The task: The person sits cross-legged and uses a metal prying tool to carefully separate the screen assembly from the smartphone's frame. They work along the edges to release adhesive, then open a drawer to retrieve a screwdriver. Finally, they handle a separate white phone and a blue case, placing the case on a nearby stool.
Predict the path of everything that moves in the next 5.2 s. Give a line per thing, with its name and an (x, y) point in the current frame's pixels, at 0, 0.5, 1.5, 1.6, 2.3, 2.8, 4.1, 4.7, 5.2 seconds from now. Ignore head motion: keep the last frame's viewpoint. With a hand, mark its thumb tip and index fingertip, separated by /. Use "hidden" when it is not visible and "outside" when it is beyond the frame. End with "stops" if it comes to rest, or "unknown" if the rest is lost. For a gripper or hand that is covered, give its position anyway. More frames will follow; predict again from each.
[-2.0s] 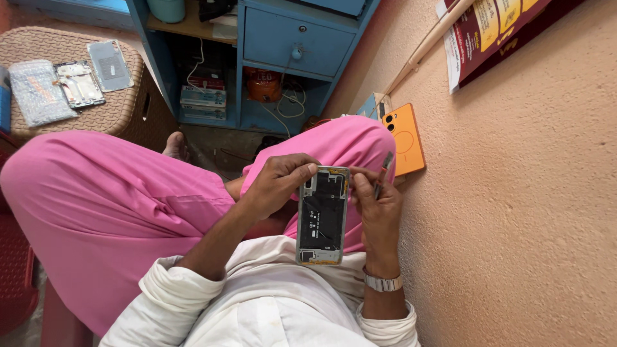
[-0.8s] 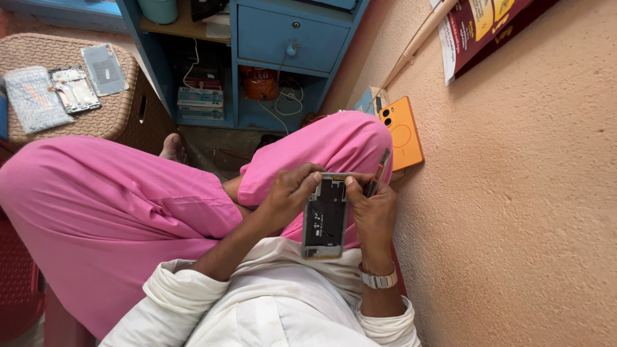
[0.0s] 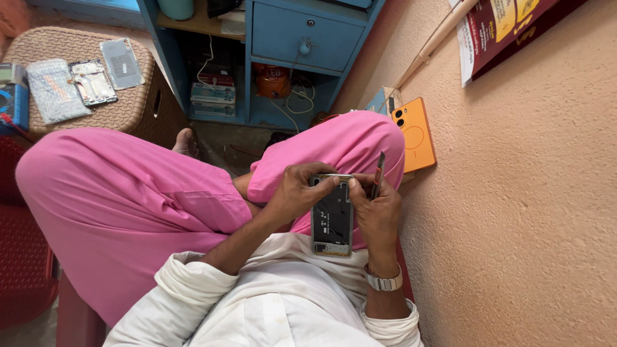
thin metal prying blade: (378, 175) (369, 177) (374, 173) (372, 173) (367, 172) (362, 172) (365, 172) (372, 173) (368, 176)
left hand: (336, 180)/(337, 181) (336, 180)/(331, 186) (327, 183)/(332, 179) (327, 183)/(332, 179) (330, 187)/(334, 183) stops

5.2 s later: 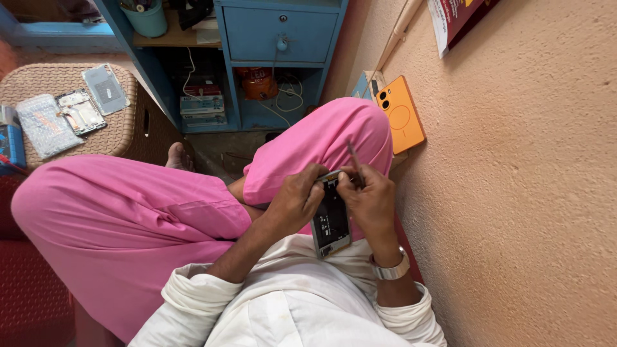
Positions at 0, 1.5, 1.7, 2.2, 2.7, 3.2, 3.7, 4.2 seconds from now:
thin metal prying blade: (356, 164) (363, 165) (371, 162) (351, 171) stops
right hand: (339, 176)/(343, 171) (354, 172)/(359, 175) (364, 163)/(368, 175) (334, 174)/(339, 169) (337, 179)/(342, 177) stops

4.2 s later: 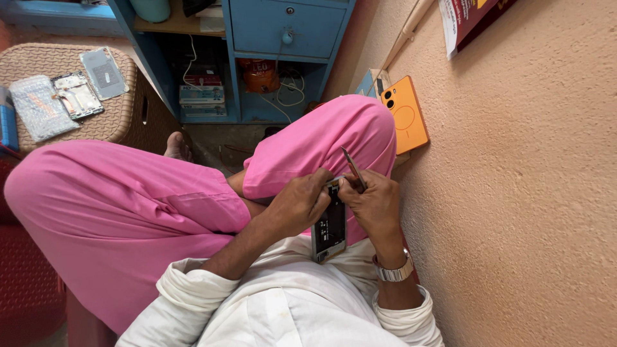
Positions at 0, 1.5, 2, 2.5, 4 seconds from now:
left hand: (328, 191)/(326, 185) (322, 187)/(326, 182) (324, 188)/(325, 182) (317, 185)/(324, 179) (319, 192)/(324, 185)

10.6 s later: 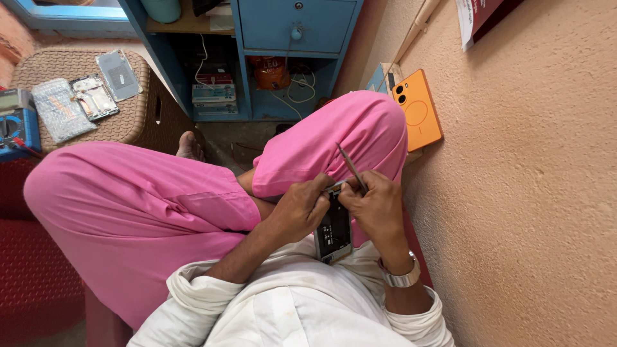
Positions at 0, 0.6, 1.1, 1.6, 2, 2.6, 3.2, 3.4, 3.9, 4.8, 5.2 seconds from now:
opened smartphone with exposed black battery: (333, 223) (332, 222) (331, 222) (331, 222) (329, 222) (324, 223) (310, 220) (308, 216) (305, 212) (298, 218) (301, 215)
thin metal prying blade: (353, 169) (354, 168) (348, 173) (349, 171) (342, 172) (337, 170) (329, 168) (319, 169) (332, 163) (320, 166) (314, 175)
left hand: (325, 195)/(330, 189) (326, 194)/(329, 188) (327, 196)/(326, 188) (326, 193)/(325, 188) (321, 195)/(324, 185) (316, 196)/(317, 188) (298, 192)/(302, 187) (300, 191)/(300, 183) (283, 182)/(294, 176) (281, 193)/(289, 186) (290, 197)/(291, 189)
right hand: (343, 187)/(351, 188) (340, 187)/(347, 186) (342, 188)/(350, 191) (342, 185)/(351, 185) (336, 182)/(347, 186) (334, 183)/(342, 186) (320, 180)/(325, 182) (318, 180)/(328, 182) (317, 176)/(313, 170) (307, 181)/(307, 183) (310, 180)/(316, 182)

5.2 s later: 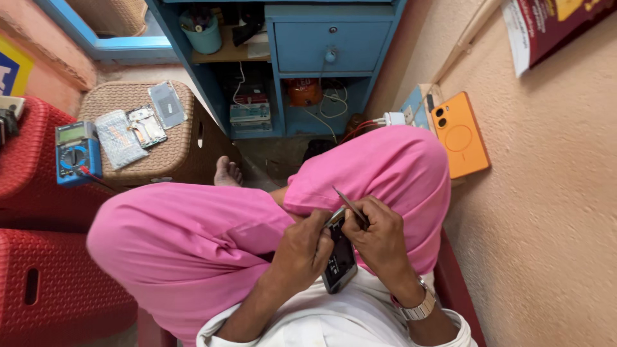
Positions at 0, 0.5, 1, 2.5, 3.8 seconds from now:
opened smartphone with exposed black battery: (337, 251) (333, 234) (322, 220) (305, 238) (303, 232)
thin metal prying blade: (351, 207) (352, 188) (346, 182) (318, 200) (332, 193)
left hand: (327, 232)/(327, 223) (320, 207)/(327, 203) (309, 191)/(317, 189) (301, 203)/(297, 205) (304, 200)/(305, 197)
right hand: (347, 212)/(353, 214) (345, 198)/(347, 199) (334, 193)/(333, 191) (315, 214)/(320, 213) (324, 207)/(323, 211)

